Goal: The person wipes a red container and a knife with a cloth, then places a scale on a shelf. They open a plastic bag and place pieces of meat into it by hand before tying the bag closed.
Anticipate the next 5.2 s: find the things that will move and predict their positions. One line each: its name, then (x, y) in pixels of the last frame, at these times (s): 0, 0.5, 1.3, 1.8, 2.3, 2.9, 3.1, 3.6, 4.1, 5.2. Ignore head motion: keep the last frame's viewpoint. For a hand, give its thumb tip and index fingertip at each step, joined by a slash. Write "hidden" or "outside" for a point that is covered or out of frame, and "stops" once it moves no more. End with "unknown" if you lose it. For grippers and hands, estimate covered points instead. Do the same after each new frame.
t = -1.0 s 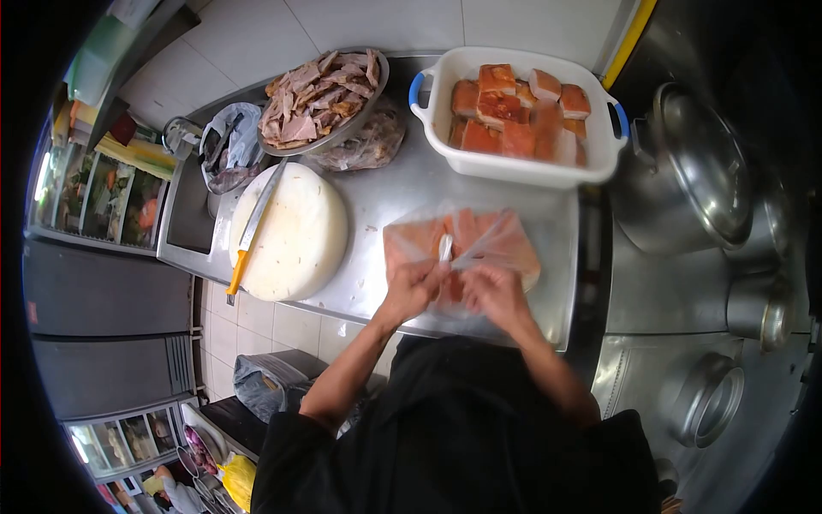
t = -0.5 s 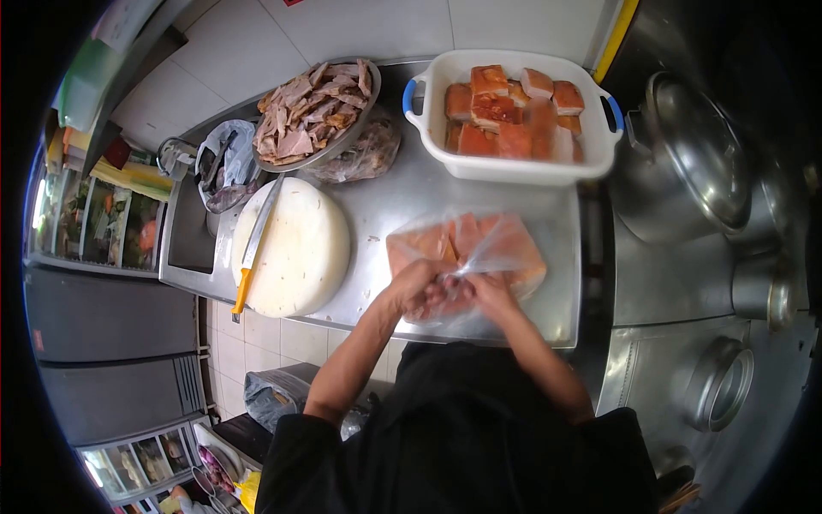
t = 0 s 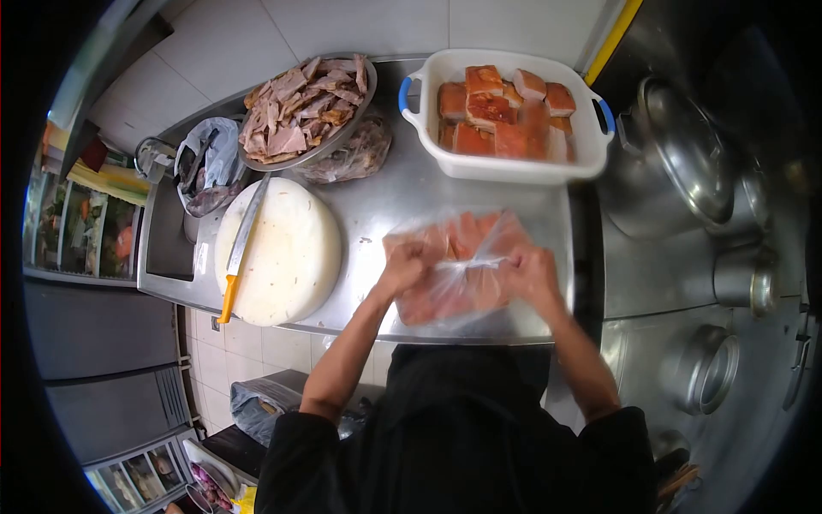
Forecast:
left hand: (439, 258)/(438, 264) (423, 292)/(421, 296) (403, 229)/(403, 225) (454, 253)/(461, 260) (454, 254)/(459, 258) (445, 252)/(448, 249) (448, 259)/(447, 253) (455, 265)/(452, 258) (453, 267)/(445, 266) (386, 290)/(378, 288)
right hand: (502, 259)/(511, 265) (501, 225)/(512, 226) (437, 254)/(429, 257) (469, 227)/(464, 219) (463, 250)/(460, 239) (461, 267)/(455, 258) (461, 260)/(456, 254) (462, 260)/(459, 257) (462, 258)/(455, 254) (505, 228)/(509, 214)

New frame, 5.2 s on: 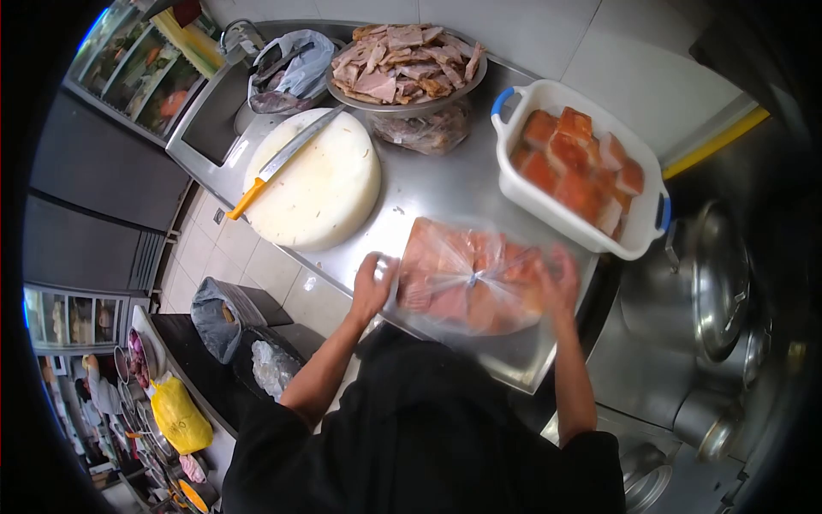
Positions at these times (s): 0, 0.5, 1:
clear plastic bag of meat pieces: (471, 279) (467, 274) (423, 291)
left hand: (399, 265)/(392, 259) (394, 262)/(407, 285) (374, 263)/(390, 282)
right hand: (533, 265)/(541, 255) (459, 275)/(469, 274) (430, 277)/(441, 285)

